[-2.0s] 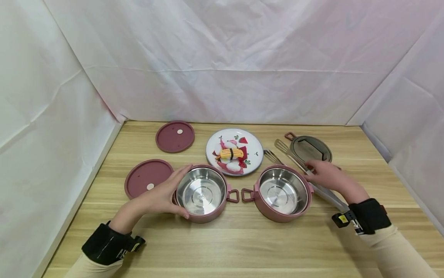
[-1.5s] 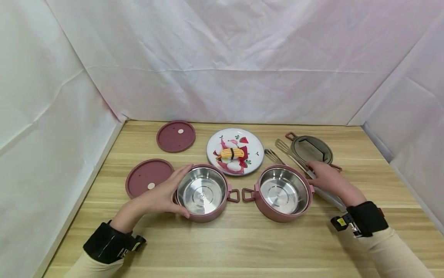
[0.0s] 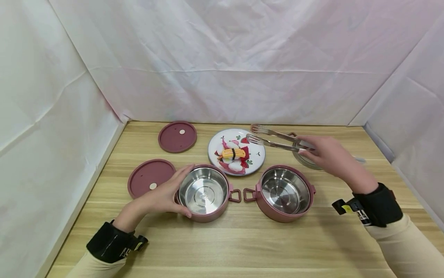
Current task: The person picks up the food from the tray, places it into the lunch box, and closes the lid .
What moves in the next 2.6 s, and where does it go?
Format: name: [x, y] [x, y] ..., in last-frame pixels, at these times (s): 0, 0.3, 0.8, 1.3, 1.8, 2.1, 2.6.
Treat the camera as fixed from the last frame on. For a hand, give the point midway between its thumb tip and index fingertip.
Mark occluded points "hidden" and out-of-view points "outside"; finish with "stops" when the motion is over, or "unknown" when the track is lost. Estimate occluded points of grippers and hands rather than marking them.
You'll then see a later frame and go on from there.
metal tongs: [291, 143] [281, 146] [273, 149] stops
right hand: [299, 146] [286, 147] [278, 150] [275, 152] [274, 152] [277, 149] [276, 149]

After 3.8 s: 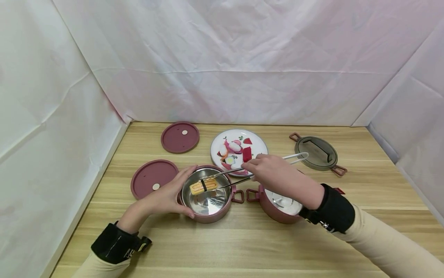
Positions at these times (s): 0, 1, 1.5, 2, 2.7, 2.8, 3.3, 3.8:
metal tongs: [240, 174] [233, 179] [233, 179] [235, 178] [250, 166] [254, 165] [267, 159] [274, 161]
right hand: [248, 176] [241, 181] [241, 181] [244, 181] [260, 167] [263, 165] [276, 160] [281, 163]

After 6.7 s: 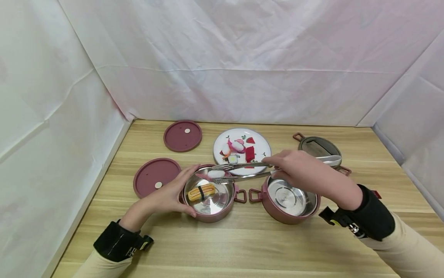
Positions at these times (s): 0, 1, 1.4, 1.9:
metal tongs: [261, 169] [246, 184] stops
dark red sushi with white rice: [216, 174] [207, 199] [207, 201] [205, 204]
right hand: [268, 171] [253, 187] [252, 188] [253, 184]

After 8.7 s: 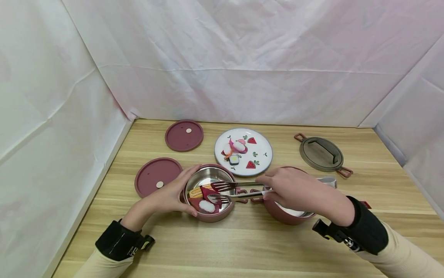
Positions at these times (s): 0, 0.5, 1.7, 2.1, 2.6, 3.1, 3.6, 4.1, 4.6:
metal tongs: [255, 189] [265, 180] [299, 171] [302, 173] stops
right hand: [262, 190] [270, 184] [304, 173] [305, 175] [306, 176] [306, 176] [306, 176] [307, 176] [310, 175]

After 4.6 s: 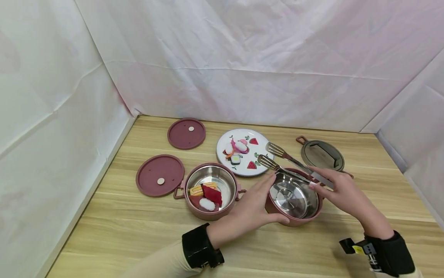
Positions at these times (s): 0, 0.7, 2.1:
metal tongs: [306, 175] [305, 167] [276, 145]
right hand: [311, 178] [309, 169] [277, 145]

